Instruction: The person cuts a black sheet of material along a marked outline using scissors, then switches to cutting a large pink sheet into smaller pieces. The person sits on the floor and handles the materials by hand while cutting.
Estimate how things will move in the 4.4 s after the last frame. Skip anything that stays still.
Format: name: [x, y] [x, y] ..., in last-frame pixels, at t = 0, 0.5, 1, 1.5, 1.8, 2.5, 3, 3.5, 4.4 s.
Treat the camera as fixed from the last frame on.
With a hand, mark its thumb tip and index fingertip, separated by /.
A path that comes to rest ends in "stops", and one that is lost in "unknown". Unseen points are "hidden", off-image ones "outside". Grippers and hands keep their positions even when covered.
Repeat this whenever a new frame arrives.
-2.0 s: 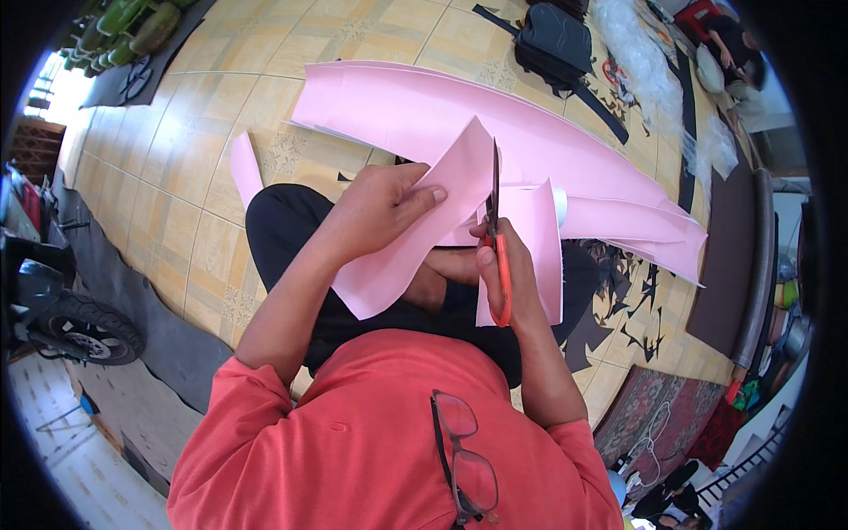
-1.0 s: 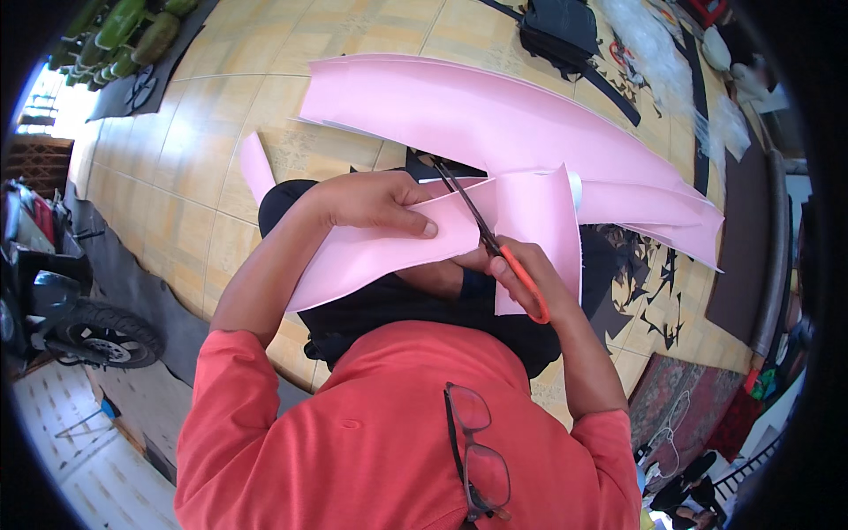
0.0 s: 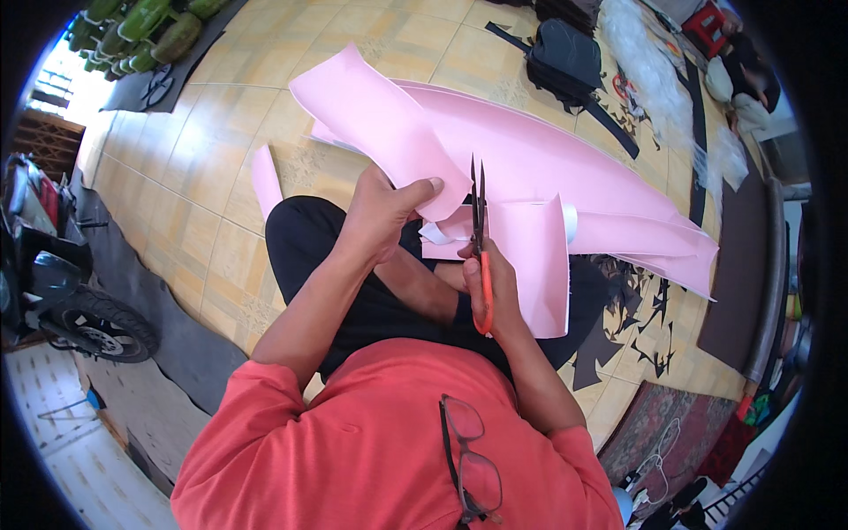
orange-handled scissors: [480, 246] [481, 248] [481, 252] [483, 263] [489, 268] [488, 250] [487, 245] [485, 245] [492, 253]
narrow pink cutout: [382, 127] [396, 131] [423, 138] [420, 150] [434, 168] [439, 207] [440, 232] [431, 243] [269, 165]
left hand: [438, 182]/[434, 167] [441, 197]/[438, 172] [441, 225]/[443, 195] [430, 168]/[434, 156] [445, 191]/[447, 175] [437, 188]/[436, 171] [444, 217]/[440, 196] [440, 233]/[439, 214] [270, 154]/[260, 151]
right hand: [464, 261]/[469, 260] [465, 265]/[469, 269] [461, 263]/[472, 261] [463, 270]/[476, 281] [465, 272]/[475, 274] [462, 263]/[467, 268] [470, 249]/[478, 251] [472, 253]/[481, 268] [490, 252]/[480, 275]

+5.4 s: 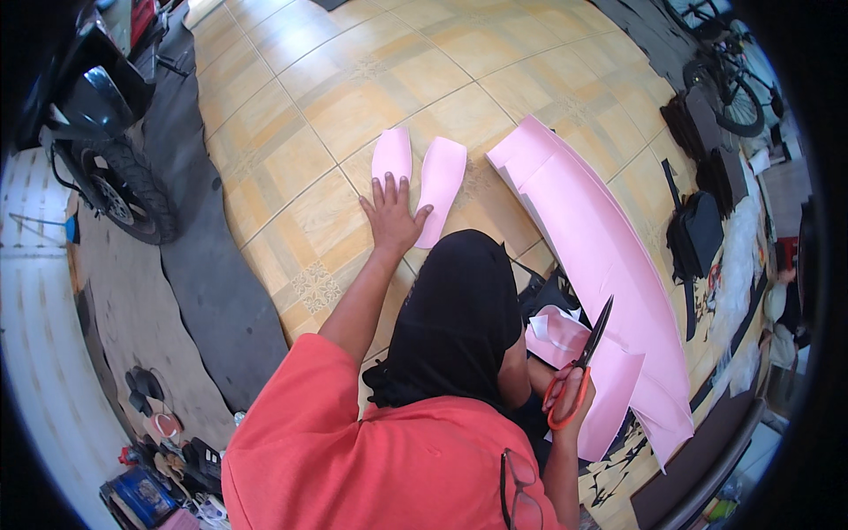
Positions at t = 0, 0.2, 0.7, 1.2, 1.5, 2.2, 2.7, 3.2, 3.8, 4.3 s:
orange-handled scissors: [582, 366] [581, 361] [574, 356] [625, 385] [637, 427] [651, 412] [645, 392] [601, 386] [602, 388] [606, 391]
wide pink panel: [608, 400] [608, 400] [608, 400] [608, 400] [608, 400] [621, 362] [627, 294] [629, 293] [628, 299] [624, 306]
left hand: [428, 207]/[402, 178] [427, 210]/[402, 182] [422, 194]/[393, 173] [448, 185]/[432, 162] [561, 365]/[561, 348] [577, 361]/[586, 345] [593, 317]/[592, 289] [596, 307]/[590, 280] [589, 312]/[590, 286] [579, 314]/[585, 289]
right hand: [580, 367]/[559, 378] [578, 364]/[558, 375] [570, 360]/[552, 372] [607, 386]/[605, 395] [622, 424]/[630, 436] [627, 416]/[632, 405] [644, 390]/[625, 384] [593, 388]/[593, 380] [597, 390]/[584, 402] [610, 396]/[585, 392]

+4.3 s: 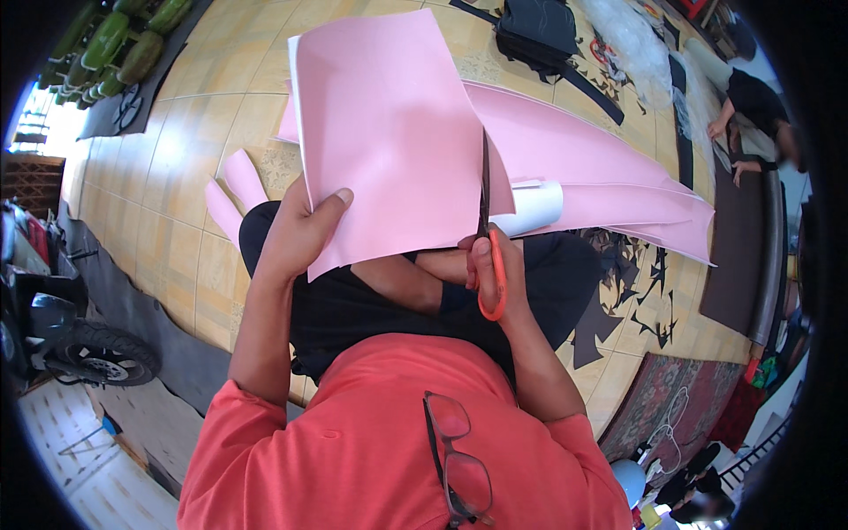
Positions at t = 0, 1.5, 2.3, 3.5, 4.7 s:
orange-handled scissors: [485, 235] [496, 238] [504, 222] [522, 221] [489, 236]
wide pink panel: [391, 146] [416, 196] [408, 219] [397, 185] [391, 141]
left hand: [344, 193]/[348, 168] [379, 242]/[385, 219] [359, 253]/[370, 232] [356, 201]/[379, 186] [377, 198]/[371, 167]
right hand: [482, 237]/[469, 251] [486, 234]/[479, 248] [500, 228]/[491, 242] [497, 234]/[488, 232] [484, 244]/[475, 256]

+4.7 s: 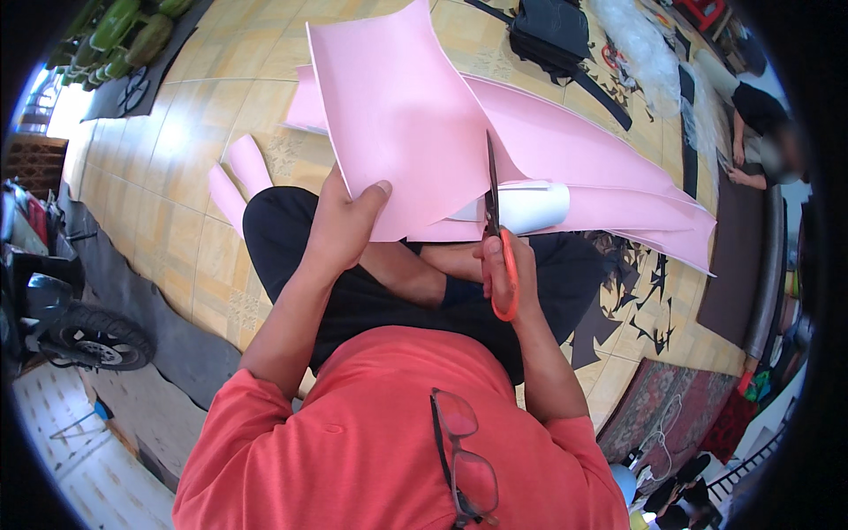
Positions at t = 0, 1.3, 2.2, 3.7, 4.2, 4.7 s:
orange-handled scissors: [496, 231] [487, 238] [493, 245] [500, 224] [502, 213] [517, 217]
wide pink panel: [404, 130] [421, 144] [442, 182] [437, 216] [426, 220] [398, 214]
left hand: [387, 186]/[381, 156] [375, 206]/[379, 179] [389, 232]/[399, 203] [412, 244]/[413, 214] [400, 243]/[407, 221] [364, 233]/[371, 202]
right hand: [491, 237]/[481, 250] [480, 247]/[471, 264] [488, 251]/[479, 269] [475, 235]/[474, 224] [499, 221]/[485, 239] [519, 223]/[511, 252]

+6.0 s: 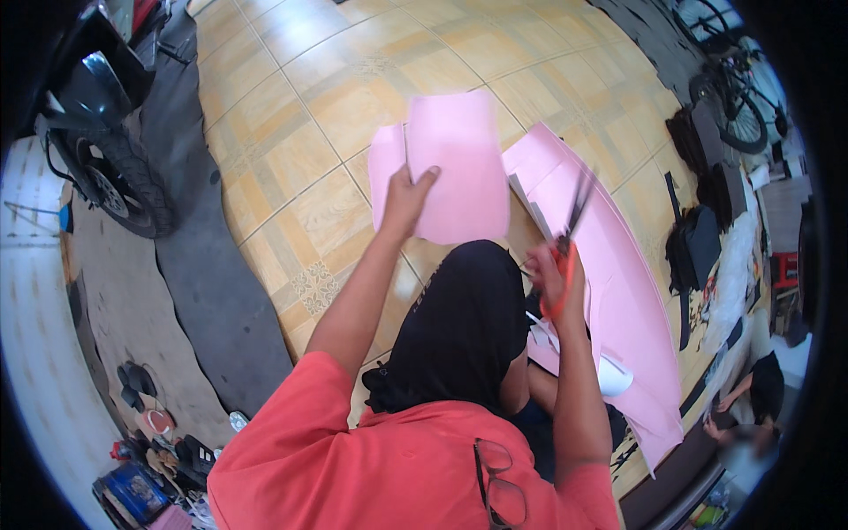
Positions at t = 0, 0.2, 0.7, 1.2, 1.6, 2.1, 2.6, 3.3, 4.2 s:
orange-handled scissors: [563, 245] [524, 181] [545, 181] [512, 176] [488, 166] [477, 184] [473, 186] [629, 397] [622, 367]
narrow pink cutout: [444, 172] [444, 172] [444, 172] [395, 160] [436, 136] [458, 164] stops
narrow pink cutout: [386, 170] [386, 170] [389, 173] [353, 157] [388, 137] [423, 163] stops
wide pink panel: [457, 167] [462, 156] [498, 144] [464, 148] [456, 193] [442, 183] [455, 179] stops
long pink strip: [636, 401] [636, 401] [636, 401] [636, 401] [636, 401] [636, 401] [636, 401] [636, 401] [636, 366]
left hand: [436, 169]/[436, 165] [430, 165]/[423, 160] [408, 203]/[392, 198] [380, 202]/[363, 197] [423, 180]/[405, 173] [413, 191]/[404, 185] [395, 193]/[385, 196] [562, 283]/[564, 265] [612, 257]/[625, 247]
right hand: [542, 252]/[546, 252] [503, 198]/[507, 189] [522, 193]/[527, 190] [489, 191]/[497, 187] [468, 184]/[485, 184] [470, 200]/[481, 198] [461, 200]/[478, 198] [617, 395]/[622, 399] [612, 380]/[622, 378]

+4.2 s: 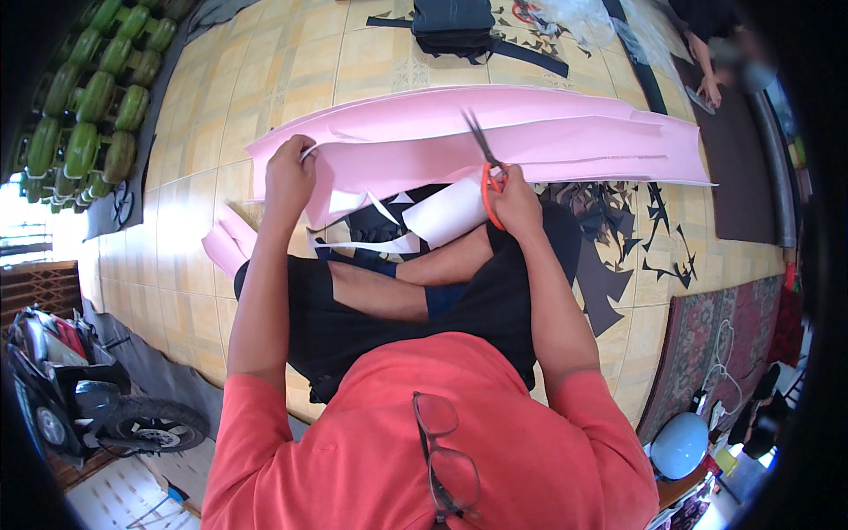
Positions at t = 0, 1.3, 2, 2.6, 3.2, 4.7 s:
orange-handled scissors: [492, 170] [491, 206] [496, 198] [469, 177] [470, 181] [406, 238]
curled pink sheet with white backing: [447, 212] [375, 199] [364, 197] [348, 248] [374, 181] [270, 180]
long pink strip: [470, 159] [437, 143] stops
left hand: [315, 157]/[309, 141] [328, 198]/[344, 191] [301, 184]/[322, 176] [344, 189]/[340, 179] [428, 273]/[444, 245] [324, 198]/[327, 181]
right hand: [495, 189]/[513, 173] [460, 225]/[489, 206] [463, 231]/[472, 212] [428, 202]/[448, 194] [433, 183]/[425, 172] [394, 250]/[404, 264]

